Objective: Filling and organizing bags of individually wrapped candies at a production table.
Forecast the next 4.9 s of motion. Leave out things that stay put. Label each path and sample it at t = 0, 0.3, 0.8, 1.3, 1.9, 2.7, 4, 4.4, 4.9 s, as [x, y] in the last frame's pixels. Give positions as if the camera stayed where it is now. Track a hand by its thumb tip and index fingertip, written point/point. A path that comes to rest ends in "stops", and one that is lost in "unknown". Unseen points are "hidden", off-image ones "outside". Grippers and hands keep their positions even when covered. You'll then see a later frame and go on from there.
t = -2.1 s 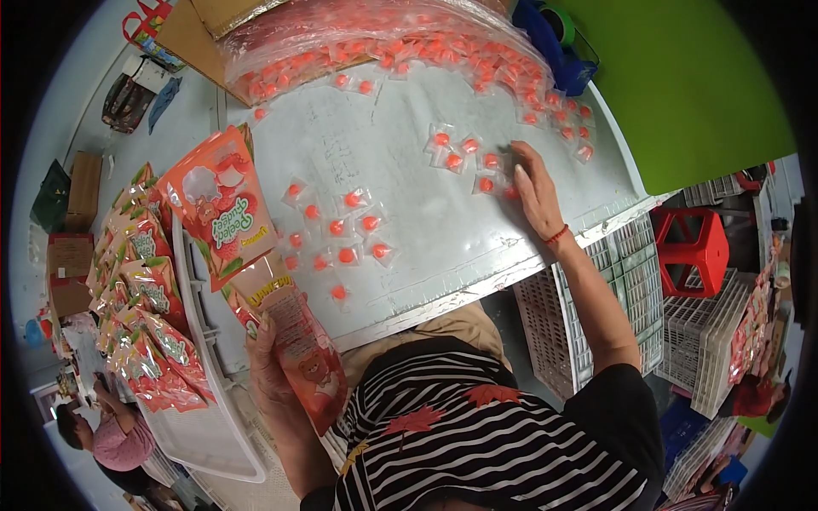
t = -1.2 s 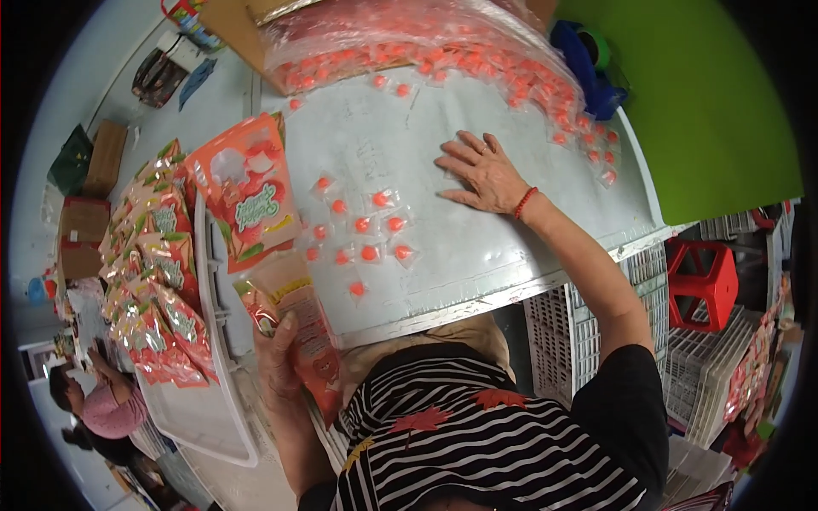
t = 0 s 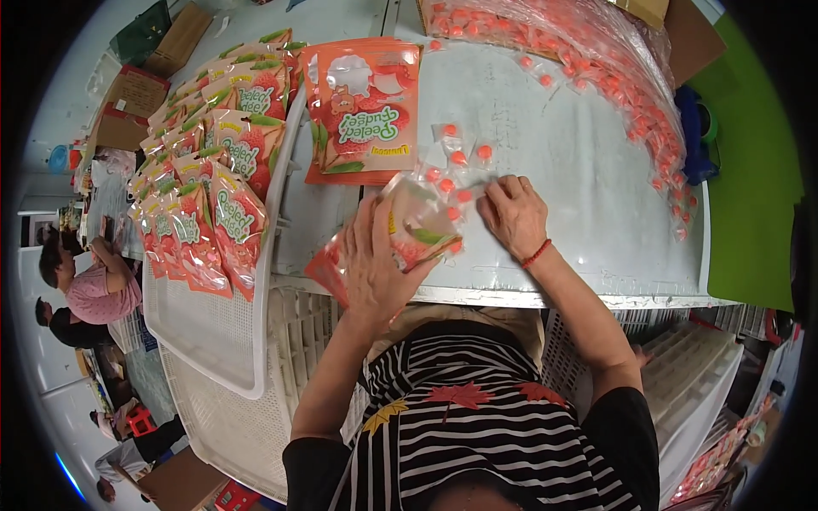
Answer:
orange Peeled Fudge pouch: [390, 240] [415, 229] [415, 222] [424, 222] [436, 218] [416, 176] [379, 209] [391, 206] [379, 200]
handful of wrapped red candies: [501, 202] [511, 162] hidden hidden hidden hidden hidden hidden hidden
cluster of wrapped red candies: [455, 172] [455, 172] [468, 157] [470, 152] hidden hidden [463, 141] [456, 142] [439, 143]
left hand: [430, 257]/[385, 196] [462, 241]/[424, 178] [461, 232]/[433, 177] [465, 237]/[440, 180] [484, 194]/[436, 144] [462, 183]/[356, 136] [422, 229]/[358, 179] [437, 228]/[390, 170] [417, 222]/[336, 177]
right hand: [486, 202]/[489, 190] [498, 134]/[495, 140] [476, 165]/[472, 166] [475, 162]/[474, 174] [357, 168]/[407, 167] [464, 155]/[466, 111] [471, 157]/[474, 158] [408, 169]/[429, 167] [444, 154]/[439, 120]

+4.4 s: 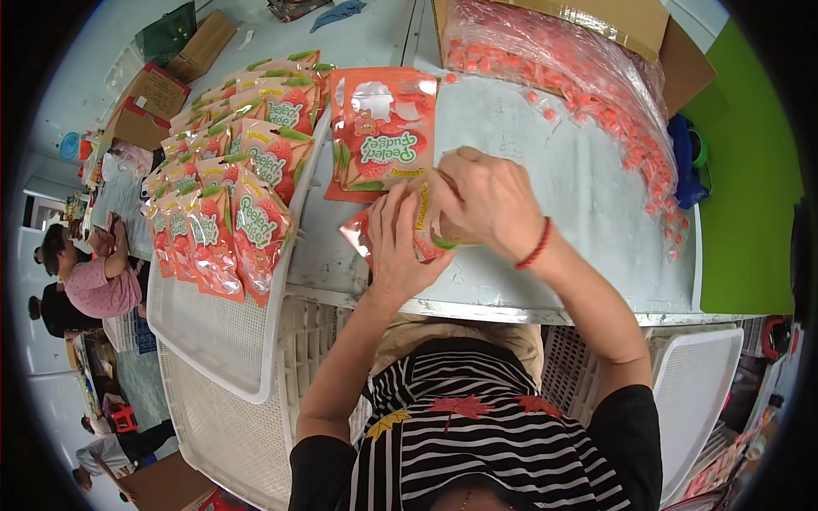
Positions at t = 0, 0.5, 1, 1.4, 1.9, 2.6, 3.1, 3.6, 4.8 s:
orange Peeled Fudge pouch: [409, 224] [398, 217] [332, 245] [332, 251] [351, 238] [411, 204] [406, 187] [440, 288] [357, 269]
cluster of wrapped red candies: [468, 169] [459, 167] [495, 184] [485, 193] [480, 187] [447, 176] hidden hidden hidden
left hand: [448, 248]/[411, 190] [431, 241]/[360, 194] [367, 257]/[313, 239] [362, 264]/[310, 247] [394, 260]/[322, 223] [453, 229]/[396, 178] [454, 210]/[380, 169] [429, 220]/[421, 229] [332, 222]/[342, 205]
right hand: [430, 189]/[447, 189] [464, 177]/[459, 148] [430, 195]/[440, 160] [476, 212]/[489, 162] [464, 194]/[470, 182] [440, 153]/[442, 159] [404, 212]/[414, 157] [482, 248]/[490, 229] [413, 239]/[426, 222]

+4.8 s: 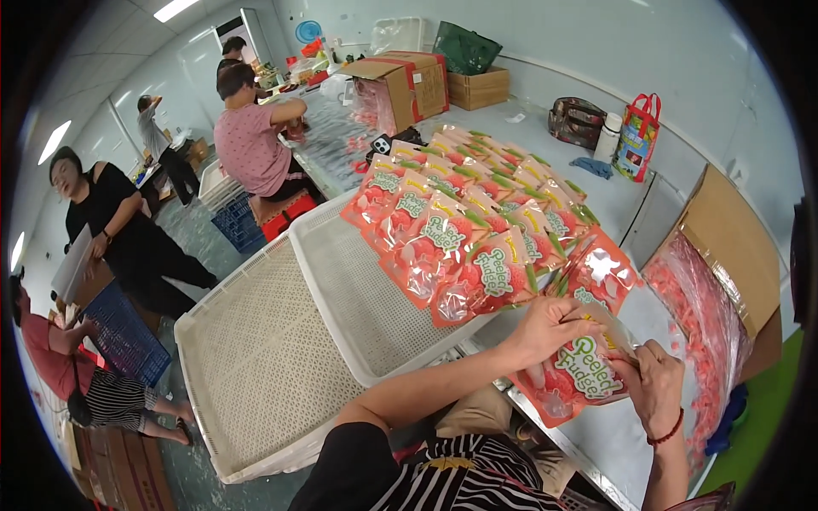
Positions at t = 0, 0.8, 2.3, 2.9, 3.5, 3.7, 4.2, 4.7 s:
orange Peeled Fudge pouch: [575, 364] [541, 346] [525, 343] [515, 384] [472, 342] [466, 338] [427, 286] [432, 273]
left hand: [592, 330]/[597, 324] [554, 312]/[558, 303] [518, 335]/[525, 328] [509, 371]/[519, 363] [469, 326]/[476, 315] [460, 322]/[468, 314] [400, 262]/[407, 256] [423, 245]/[429, 241]
right hand: [615, 369]/[634, 364] [568, 345]/[589, 346] [557, 352]/[572, 348] [537, 389]/[554, 380] [504, 352]/[518, 345] [497, 345]/[506, 331] [464, 291]/[476, 283] [433, 257]/[458, 255]

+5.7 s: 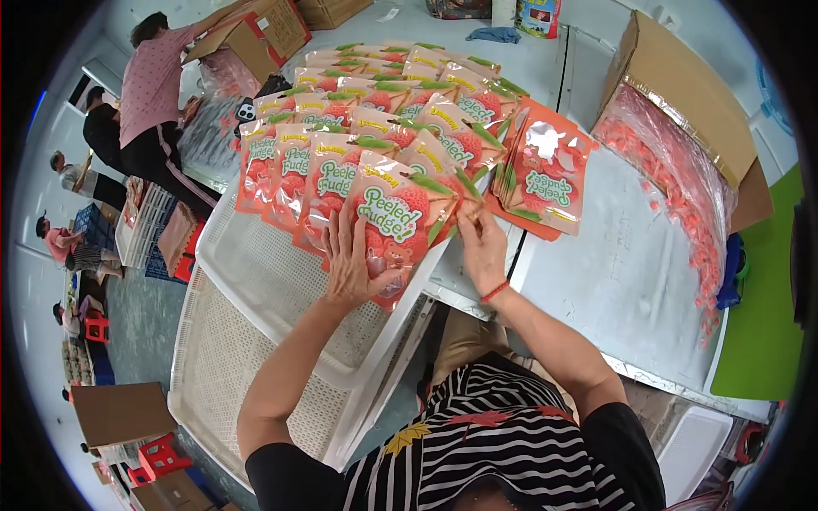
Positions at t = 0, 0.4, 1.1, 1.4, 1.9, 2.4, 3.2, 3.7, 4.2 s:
orange Peeled Fudge pouch: [394, 224] [398, 201] [389, 213] stops
white tray with clear plastic cover: hidden hidden hidden hidden outside [302, 64] [316, 84] [326, 81] [331, 69]
left hand: [401, 271]/[362, 214] [417, 245]/[367, 197] [404, 237]/[347, 189] [326, 152]/[283, 131] [131, 89]/[73, 104] [241, 141]/[235, 125] [168, 168]/[168, 164] [190, 161]/[187, 149] [178, 198]/[180, 196]
right hand: [460, 209]/[466, 213] [461, 181]/[471, 177] [486, 267]/[482, 247] [457, 164]/[447, 146] outside [282, 22]/[312, 24] [517, 32]/[517, 33] [432, 49]/[449, 67] [428, 26]/[435, 33]

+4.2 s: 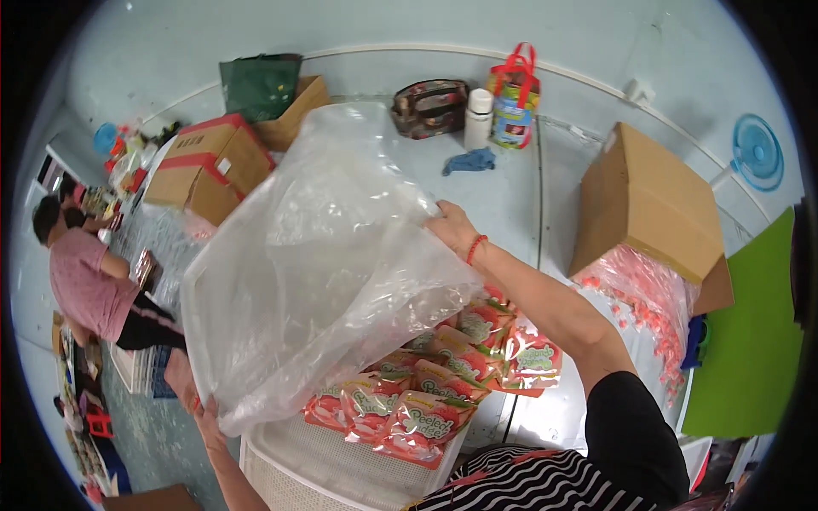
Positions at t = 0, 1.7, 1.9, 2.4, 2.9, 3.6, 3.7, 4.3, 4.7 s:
white tray with clear plastic cover: [326, 275] [694, 138] [692, 122] [525, 71] [409, 89] [411, 110] [415, 111] [409, 118] [402, 120]
left hand: [210, 400]/[207, 391] [585, 259]/[578, 255] [537, 275]/[526, 268] [491, 155]/[460, 166] [401, 165]/[399, 172] [400, 141]/[388, 157] [403, 138]/[389, 154] [397, 142]/[382, 159] [391, 147]/[372, 167]

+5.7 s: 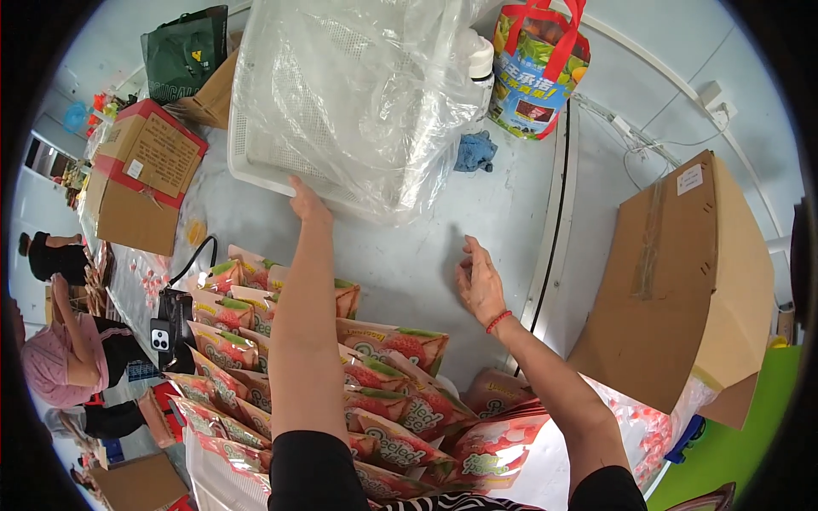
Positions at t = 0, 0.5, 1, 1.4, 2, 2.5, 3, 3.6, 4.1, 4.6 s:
orange Peeled Fudge pouch: [496, 454] [496, 454] [496, 454] [496, 454] [489, 429] [485, 416] [536, 480] [516, 476] [511, 488] [528, 505]
white tray with clear plastic cover: [351, 100] [310, 106] [342, 458] stops
left hand: [294, 171]/[305, 184] [278, 183]/[286, 194] [242, 170]/[237, 172] [494, 450]/[489, 436] [451, 471]/[467, 463] [462, 455]/[454, 449] [524, 506]/[515, 503] [523, 495]/[529, 486] [527, 508]/[543, 503] outside
right hand: [463, 271]/[471, 238] [482, 340]/[492, 305] [529, 388]/[548, 358] [561, 446]/[572, 430] [546, 460]/[553, 450] [538, 481]/[543, 477] [533, 509]/[539, 510] [534, 502]/[536, 496] [539, 501]/[533, 507] outside/[544, 504]

